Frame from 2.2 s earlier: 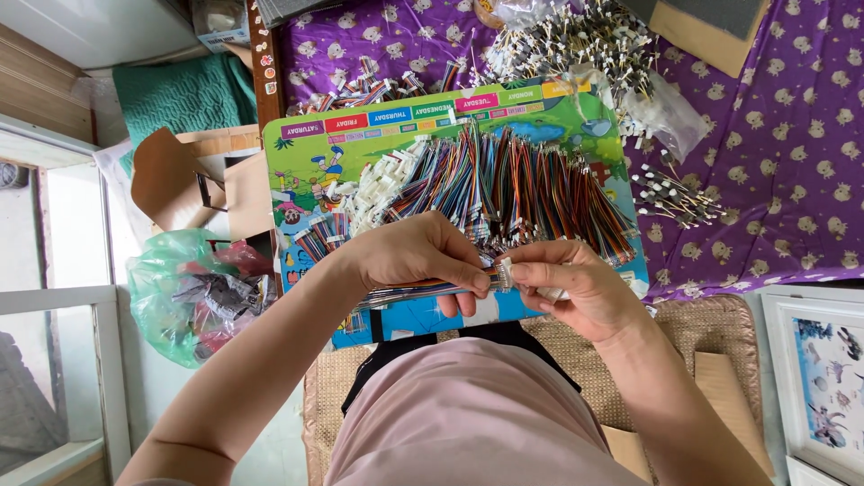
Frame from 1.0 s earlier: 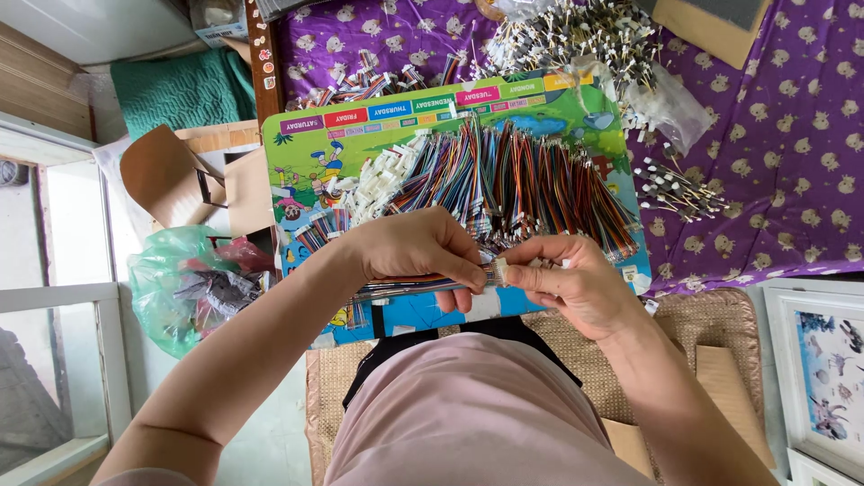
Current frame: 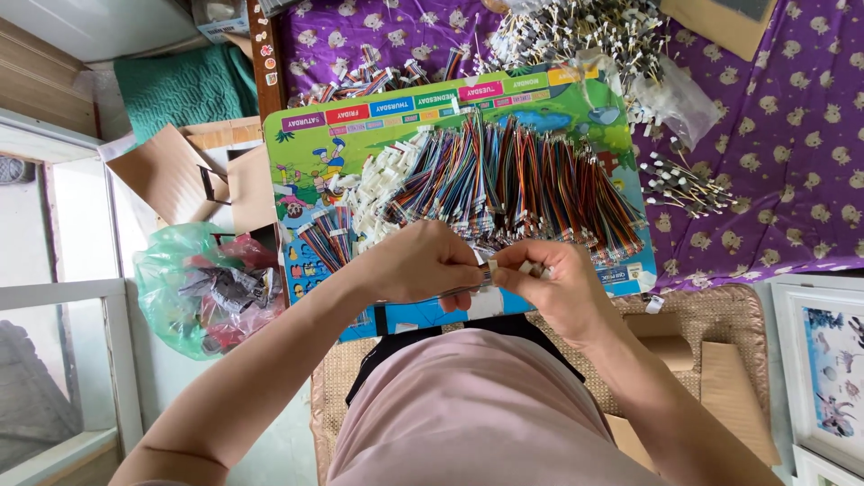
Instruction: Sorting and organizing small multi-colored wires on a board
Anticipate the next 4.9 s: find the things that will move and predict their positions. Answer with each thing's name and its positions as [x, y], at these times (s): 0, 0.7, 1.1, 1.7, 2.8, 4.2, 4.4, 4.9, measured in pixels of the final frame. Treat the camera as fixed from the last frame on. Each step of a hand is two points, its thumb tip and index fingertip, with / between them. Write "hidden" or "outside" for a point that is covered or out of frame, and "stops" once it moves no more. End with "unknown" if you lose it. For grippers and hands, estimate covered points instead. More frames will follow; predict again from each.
multi-colored wire bundle: [439, 292] [461, 270] [344, 275] [343, 258] stops
multi-colored wire bundle: hidden hidden hidden [489, 215] [457, 226] [459, 290] [458, 291] [453, 286]
left hand: [478, 276]/[478, 296] [478, 259]/[462, 278] [333, 242]/[334, 247] [485, 233]/[511, 226] [451, 177]/[469, 182] [512, 259]/[511, 270] [510, 259]/[509, 269] [501, 251]/[504, 263]
right hand: [490, 273]/[487, 267] [488, 261]/[485, 254] [526, 223]/[537, 231] [511, 264]/[528, 277] [492, 293]/[490, 306] [522, 224]/[506, 244] [516, 230]/[506, 247] [522, 230]/[508, 268]

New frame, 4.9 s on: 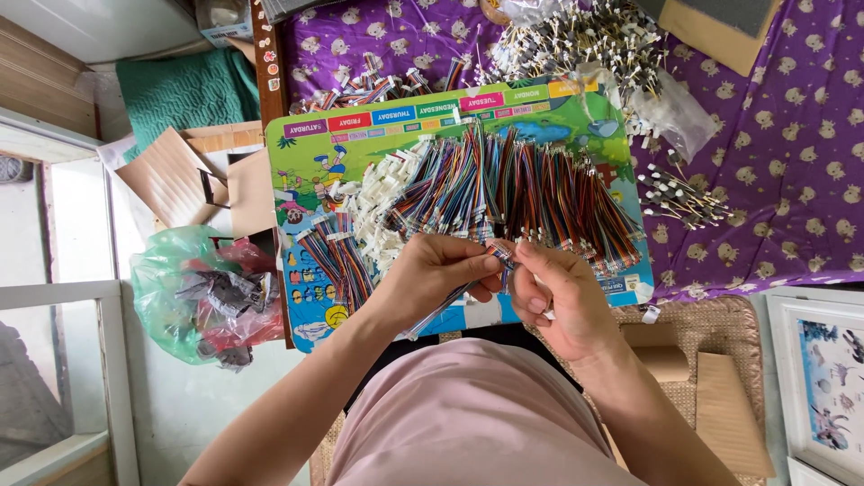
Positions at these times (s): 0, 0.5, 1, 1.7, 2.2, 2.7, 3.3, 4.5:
multi-colored wire bundle: [452, 297] [452, 294] [446, 303] [459, 302] [451, 301] [455, 294] [438, 309] [416, 301]
small white connector housing: hidden hidden hidden hidden hidden hidden [511, 257] [496, 284]
left hand: [501, 263]/[503, 275] [493, 262]/[498, 268] [496, 266]/[499, 274] [510, 270]/[512, 285] [499, 264]/[503, 278] [495, 260]/[500, 270] [493, 283]/[493, 295] [482, 297]/[481, 304]
right hand: [521, 242]/[507, 280] [515, 259]/[498, 243] [520, 256]/[497, 254] [515, 244]/[492, 260] [520, 247]/[502, 274] [513, 257]/[503, 246] [516, 261]/[500, 243] [510, 290]/[493, 278]

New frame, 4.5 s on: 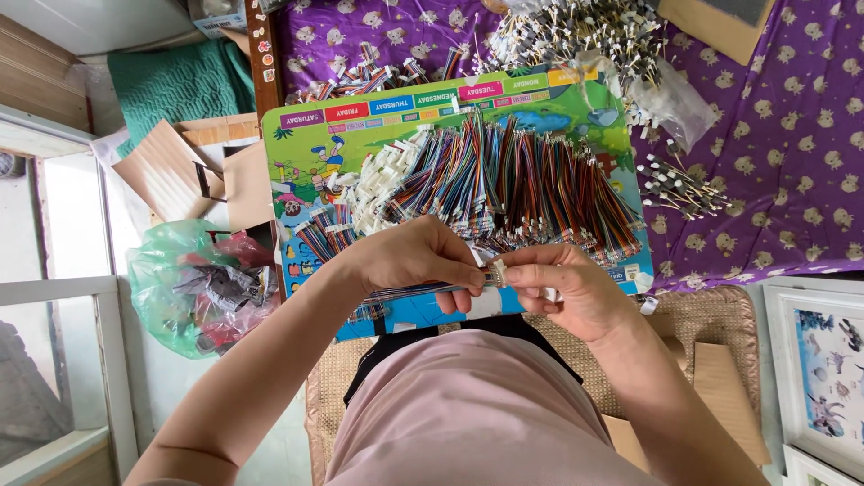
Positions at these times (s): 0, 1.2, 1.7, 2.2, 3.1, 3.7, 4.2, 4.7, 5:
multi-colored wire bundle: [419, 289] [417, 296] [429, 299] [450, 296] [358, 271] [351, 275] stops
multi-colored wire bundle: hidden hidden hidden hidden hidden hidden [479, 192] [470, 212] [473, 232]
small white connector housing: [498, 273] [492, 279] [482, 286] [485, 276] hidden hidden hidden hidden hidden
left hand: [485, 284]/[484, 292] [476, 290]/[475, 296] [472, 298]/[472, 304] [476, 284]/[474, 301] [343, 237]/[350, 244] [404, 235]/[398, 215] [489, 239]/[495, 243] [495, 244]/[502, 240] [486, 221]/[494, 223]
right hand: [512, 278]/[495, 266] [496, 283]/[488, 273] [480, 294]/[480, 283] [484, 275]/[478, 268] [528, 234]/[525, 242] [533, 226]/[548, 233] [501, 260]/[489, 264] [497, 288]/[497, 293] [495, 306]/[501, 311]

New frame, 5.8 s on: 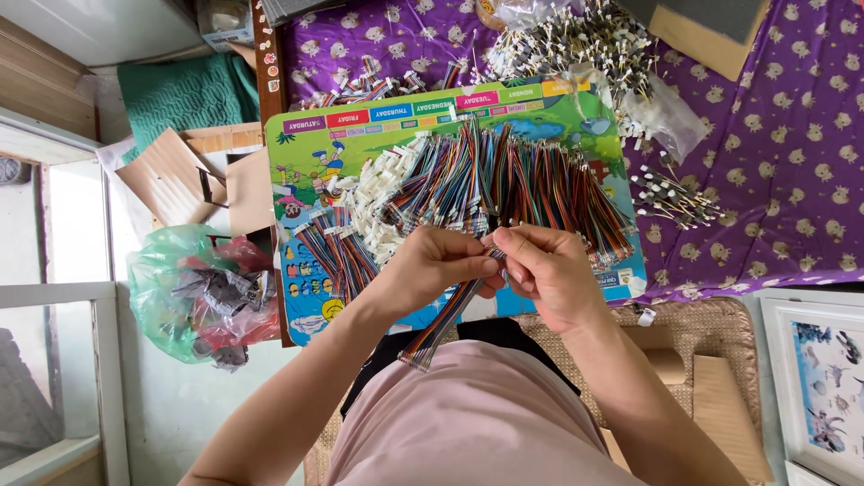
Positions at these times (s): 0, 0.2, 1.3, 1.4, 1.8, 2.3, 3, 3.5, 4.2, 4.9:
multi-colored wire bundle: [454, 305] [454, 303] [451, 304] [450, 302] [442, 294] [419, 278] [417, 277] [402, 273] [402, 271] [407, 279]
small white connector housing: hidden hidden hidden hidden hidden [493, 240] [493, 252] [482, 256] [482, 257] [476, 261]
left hand: [498, 265]/[500, 274] [497, 265]/[497, 273] [494, 270]/[490, 279] [493, 269]/[487, 278] [487, 253]/[488, 262] [468, 249]/[473, 257] [471, 259]/[472, 267] [467, 266]/[464, 273] stops
right hand: [499, 230]/[491, 241] [506, 234]/[492, 240] [506, 243]/[492, 252] [509, 250]/[489, 255] [492, 237]/[485, 239] [496, 245]/[478, 227] [483, 261]/[473, 248] [494, 259]/[480, 251] [490, 259]/[481, 252] [475, 264]/[474, 259]

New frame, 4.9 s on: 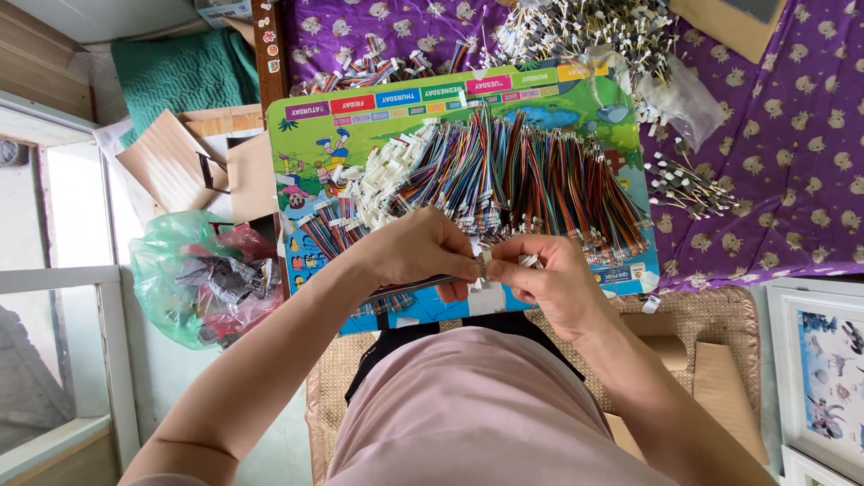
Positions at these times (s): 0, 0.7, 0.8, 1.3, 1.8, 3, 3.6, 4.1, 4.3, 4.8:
multi-colored wire bundle: [416, 283] [431, 291] [435, 287] [447, 279] [451, 280] [336, 251] stops
multi-colored wire bundle: hidden hidden hidden hidden hidden [496, 188] [459, 231] [461, 281] stops
left hand: [479, 276]/[478, 281] [472, 282]/[475, 294] [477, 275]/[479, 290] [469, 276]/[466, 294] [467, 264]/[470, 293] [520, 255]/[529, 252] [433, 157]/[450, 163] [509, 245]/[510, 254] [504, 251]/[504, 258] [505, 250]/[504, 266]
right hand: [486, 267]/[484, 261] [483, 278]/[479, 270] [487, 269]/[478, 264] [476, 263]/[474, 256] [478, 268]/[475, 258] [521, 262]/[512, 272] [482, 294]/[483, 307] [513, 213]/[502, 223] [513, 216]/[502, 227] [512, 222]/[502, 233]

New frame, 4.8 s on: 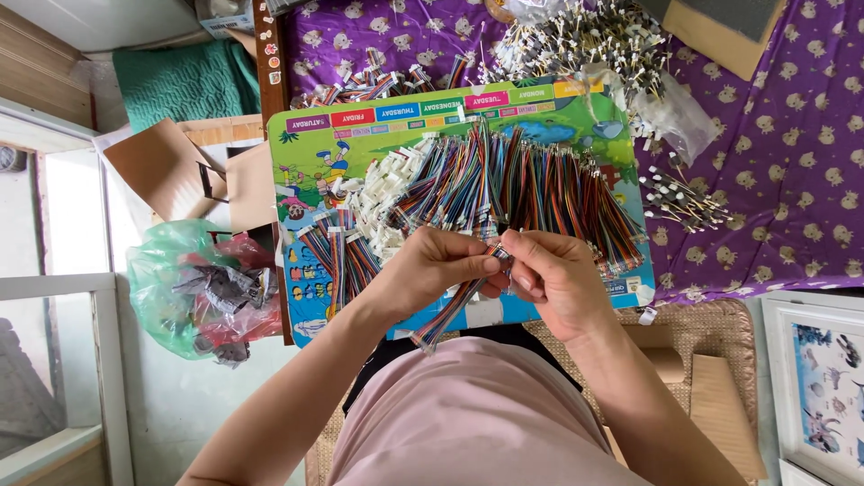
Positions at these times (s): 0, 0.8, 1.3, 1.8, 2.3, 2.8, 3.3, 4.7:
multi-colored wire bundle: [458, 300] [456, 287] [445, 307] [441, 311] [430, 309] [418, 304] [419, 301] [472, 298]
small white connector housing: hidden hidden hidden [507, 264] [506, 276] [504, 288] [505, 288] [496, 297]
left hand: [506, 266]/[504, 282] [493, 261]/[496, 262] [495, 287]/[498, 292] [499, 298]/[498, 306] [489, 288]/[492, 293] [487, 309]/[491, 305] [486, 307]/[490, 304] [477, 305]/[482, 315]
right hand: [512, 237]/[503, 247] [537, 235]/[490, 231] [523, 242]/[504, 232] [514, 255]/[508, 252] [496, 294]/[480, 280] [520, 294]/[500, 279] [515, 294]/[498, 276] [493, 301]/[493, 294]

